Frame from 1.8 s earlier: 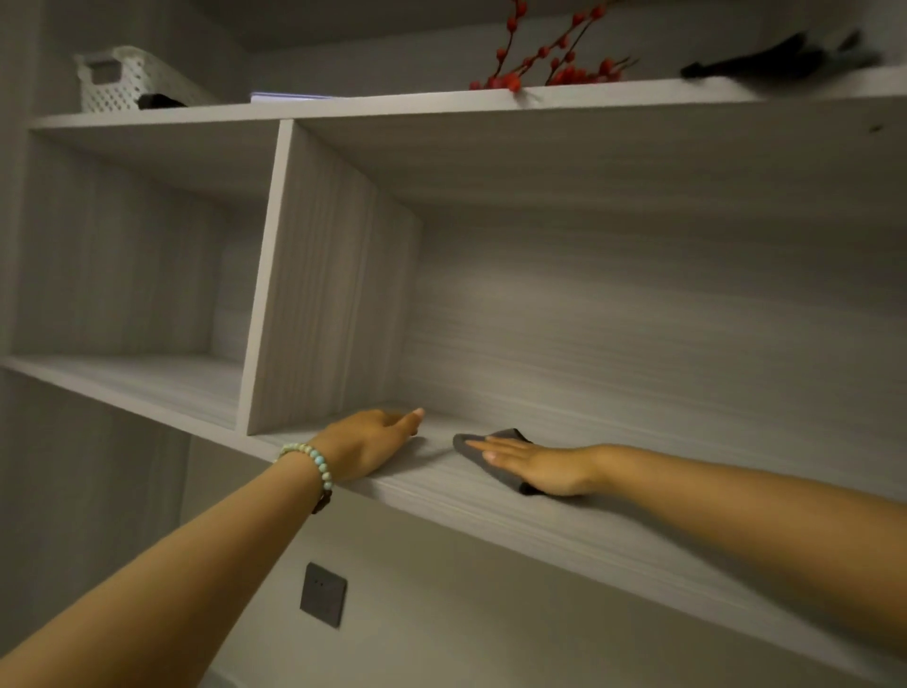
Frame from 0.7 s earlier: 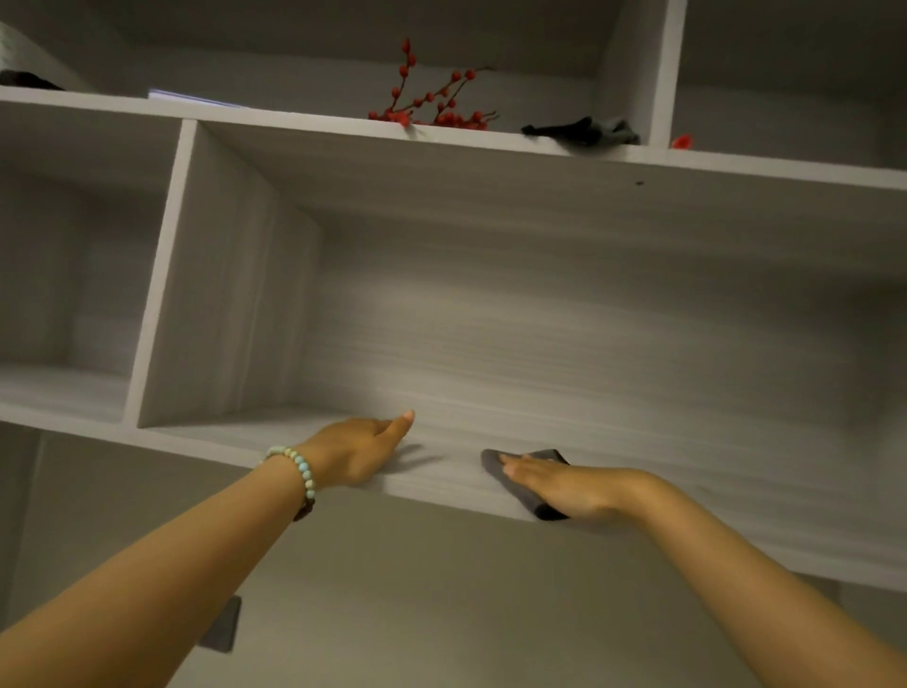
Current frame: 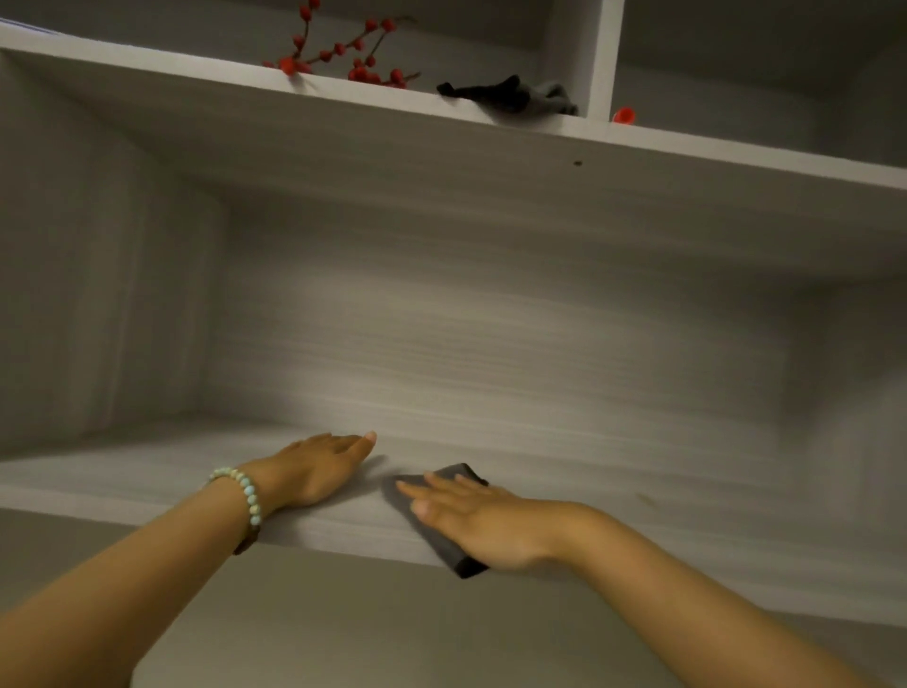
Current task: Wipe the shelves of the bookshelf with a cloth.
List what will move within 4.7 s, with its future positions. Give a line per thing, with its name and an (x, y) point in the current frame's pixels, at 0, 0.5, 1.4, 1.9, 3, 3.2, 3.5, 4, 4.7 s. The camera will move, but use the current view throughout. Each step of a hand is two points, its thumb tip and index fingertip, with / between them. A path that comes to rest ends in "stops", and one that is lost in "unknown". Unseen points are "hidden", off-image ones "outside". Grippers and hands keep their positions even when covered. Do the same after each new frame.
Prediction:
dark gray cleaning cloth: (442, 515) (453, 472) (419, 459) (421, 462) (481, 456) (439, 457) (588, 470) (663, 485) (688, 502)
left hand: (375, 437)/(369, 434) (366, 433)/(362, 425) (284, 421)/(281, 419) (301, 428)/(289, 428) (329, 450)/(314, 438) (375, 450)/(354, 443) (442, 464)/(421, 452) (524, 474)/(494, 460) (473, 459)/(459, 451)
right hand: (418, 501)/(397, 476) (430, 455)/(424, 446) (395, 445)/(388, 440) (395, 452)/(386, 444) (465, 447)/(456, 439) (423, 451)/(411, 443) (559, 459)/(541, 451) (627, 460)/(622, 464) (663, 486)/(645, 476)

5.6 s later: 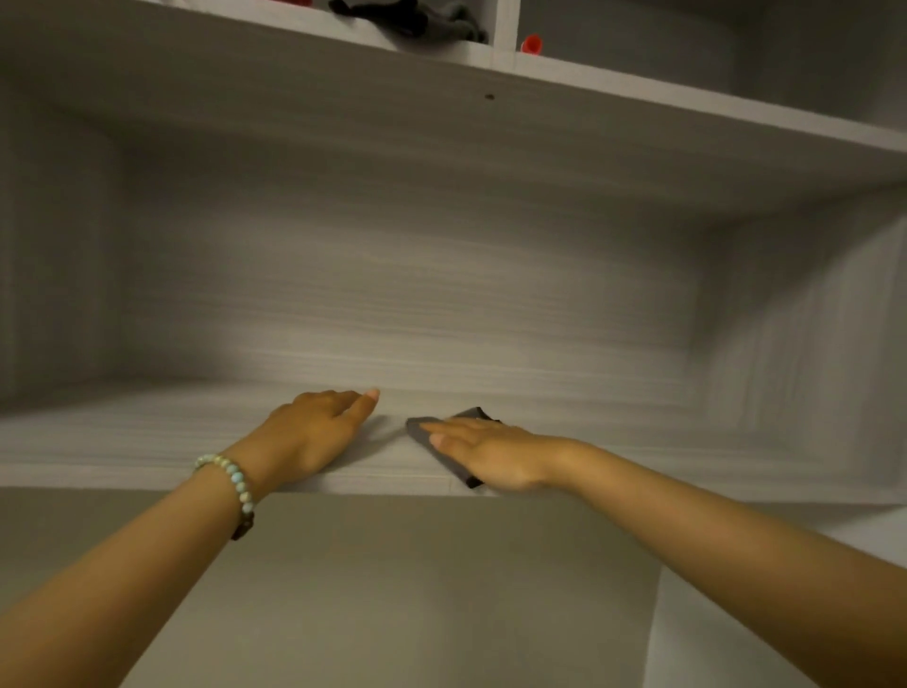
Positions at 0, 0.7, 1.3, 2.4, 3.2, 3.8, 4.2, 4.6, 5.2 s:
dark gray cleaning cloth: (453, 444) (588, 464) (657, 470) (777, 467) (597, 434) (573, 431) (606, 415) (604, 409) (623, 410)
left hand: (379, 390)/(375, 390) (439, 397)/(431, 410) (560, 414)/(541, 410) (626, 407)/(598, 405) (540, 398)/(509, 386) (520, 382)/(497, 374) (543, 395)/(511, 386) (543, 395)/(520, 395) (601, 412)/(564, 396)
right hand: (432, 433)/(417, 433) (566, 439)/(536, 429) (625, 444)/(604, 452) (739, 440)/(711, 436) (576, 426)/(555, 416) (560, 424)/(537, 412) (587, 408)/(569, 400) (592, 398)/(583, 391) (614, 396)/(605, 395)

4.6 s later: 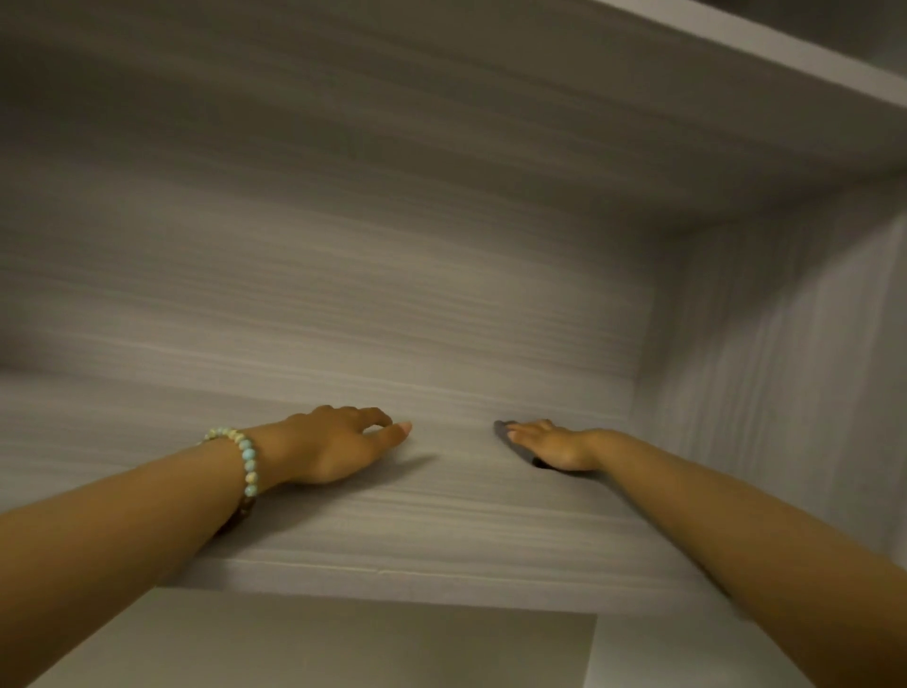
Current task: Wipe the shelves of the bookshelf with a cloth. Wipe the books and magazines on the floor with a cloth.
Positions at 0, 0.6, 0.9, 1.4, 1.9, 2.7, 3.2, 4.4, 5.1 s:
dark gray cleaning cloth: (524, 445) (547, 448) (599, 457) (575, 489) (347, 557) outside outside outside hidden
left hand: (410, 423)/(398, 420) (491, 453)/(464, 426) (482, 462)/(462, 436) (412, 450)/(394, 441) (240, 464)/(268, 441) outside outside outside unknown
right hand: (508, 430)/(504, 421) (534, 430)/(532, 428) (576, 439)/(571, 434) (535, 465)/(518, 456) (269, 560)/(271, 501) outside outside outside unknown

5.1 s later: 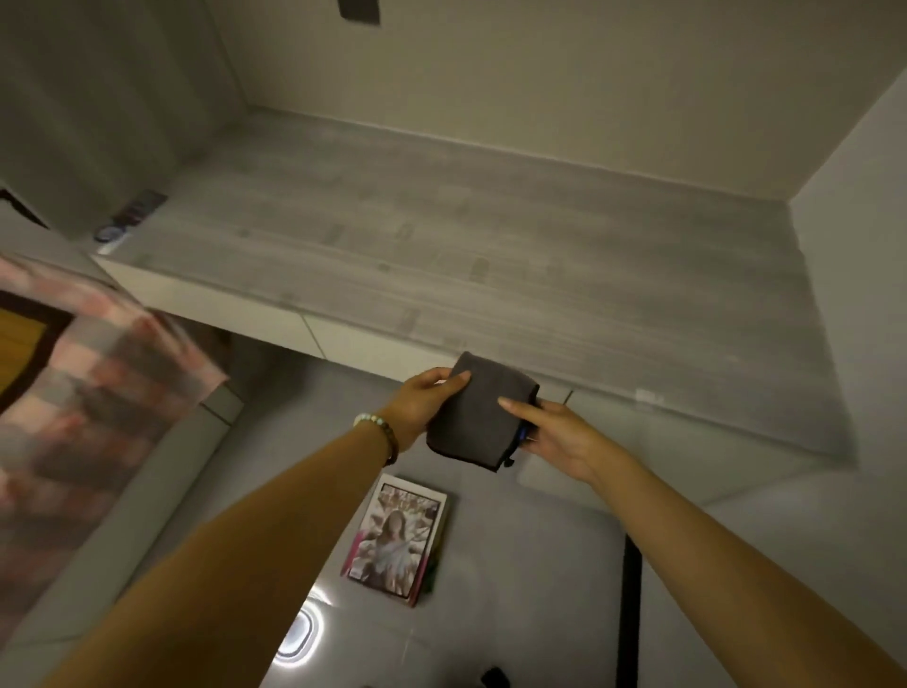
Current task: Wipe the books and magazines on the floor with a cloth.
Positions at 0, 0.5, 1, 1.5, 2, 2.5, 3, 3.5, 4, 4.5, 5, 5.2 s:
dark gray cleaning cloth: (480, 411) (362, 445) (417, 504) (417, 522) (419, 528) (420, 519) (420, 515) (403, 523) (401, 507) (404, 495) (404, 504) (379, 530)
left hand: (469, 375)/(471, 383) (354, 412)/(359, 416) (387, 470)/(387, 471) (380, 506)/(375, 496) (389, 501)/(390, 504) (387, 502)/(392, 505) (387, 501)/(393, 504) (385, 497)/(392, 507) (383, 490)/(394, 497) (380, 486)/(393, 496) (386, 492)/(393, 501) (385, 495)/(391, 500)
right hand: (498, 403)/(495, 399) (370, 431)/(381, 431) (422, 490)/(421, 495) (417, 506)/(421, 510) (398, 523)/(418, 495) (410, 522)/(417, 506) (416, 505)/(426, 496) (400, 529)/(401, 522) (393, 502)/(400, 496) (396, 494)/(402, 489) (400, 499)/(403, 496) (375, 529)/(375, 523)

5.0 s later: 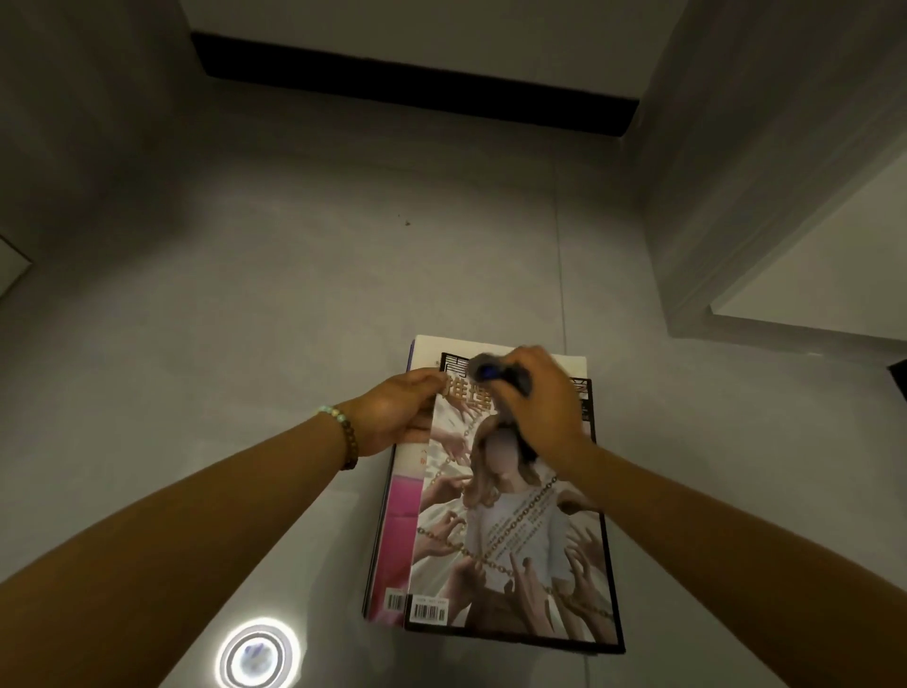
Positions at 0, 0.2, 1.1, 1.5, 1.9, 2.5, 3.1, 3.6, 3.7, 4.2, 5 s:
dark gray cleaning cloth: (502, 387) (457, 463) (507, 460) (503, 494) (462, 522) (532, 483) (465, 551) (584, 500) (591, 504) (644, 508) (632, 482)
magazine with a girl and reaching hands on the cover: (514, 496) (514, 497) (522, 497) (522, 498) (517, 491) (519, 482) (525, 466) (522, 464) (522, 463) (530, 463) (517, 465)
left hand: (447, 369)/(464, 390) (445, 377)/(459, 389) (466, 422)/(469, 366) (461, 427)/(467, 363) (470, 418)/(470, 365) (477, 464)/(482, 404) (477, 457)/(481, 386) (485, 464)/(481, 385) (485, 463)/(481, 386) (508, 462)/(489, 383) (595, 377)/(571, 391)
right hand: (488, 378)/(495, 369) (444, 461)/(441, 447) (507, 456)/(495, 432) (503, 498)/(496, 480) (465, 528)/(452, 504) (512, 482)/(525, 433) (461, 596)/(435, 544) (591, 540)/(563, 494) (584, 535)/(557, 488) (638, 477)/(623, 476) (633, 437)/(589, 423)

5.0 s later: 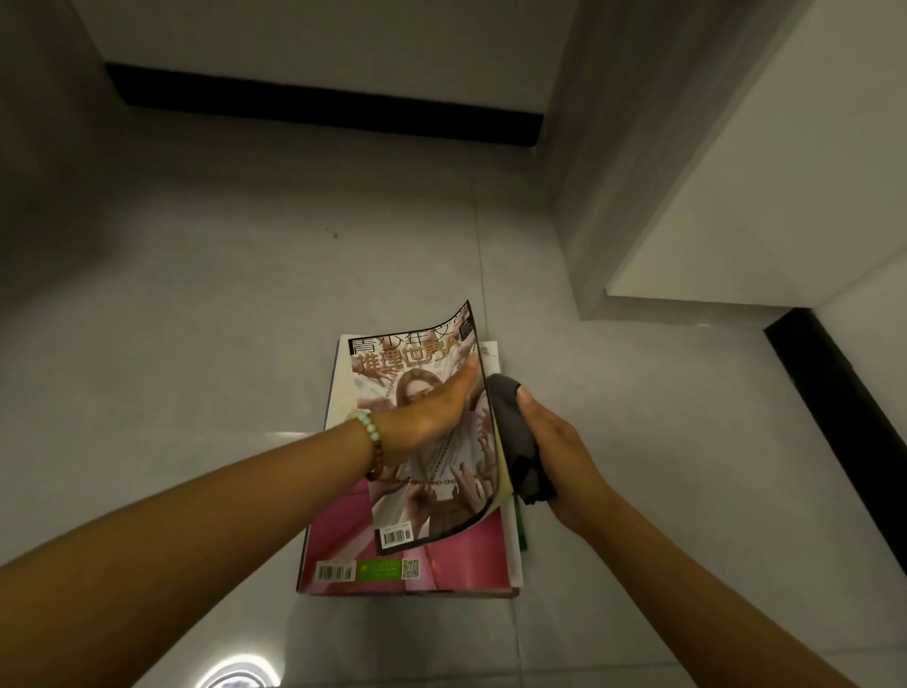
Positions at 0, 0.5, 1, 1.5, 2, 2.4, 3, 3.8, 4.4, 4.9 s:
dark gray cleaning cloth: (519, 434) (467, 433) (516, 365) (407, 349) (355, 394) (430, 402) (427, 477) (544, 338) (529, 269) (493, 320)
magazine with a girl and reaching hands on the cover: (424, 433) (412, 425) (418, 427) (414, 435) (412, 436) (416, 429) (419, 420) (448, 352) (434, 344) (421, 356)
left hand: (484, 350)/(479, 370) (441, 353)/(434, 376) (376, 360)/(393, 376) (351, 370)/(376, 389) (321, 345)/(379, 379) (360, 378)/(374, 391) (359, 379)/(371, 388) (384, 289)/(371, 282) (467, 190)/(465, 218) (430, 190)/(438, 218)
right hand: (514, 395)/(485, 391) (446, 423)/(445, 386) (506, 341)/(508, 308) (393, 359)/(385, 333) (348, 406)/(331, 374) (437, 409)/(423, 380) (444, 521)/(420, 480) (513, 327)/(525, 295) (519, 247)/(518, 207) (483, 321)/(475, 267)

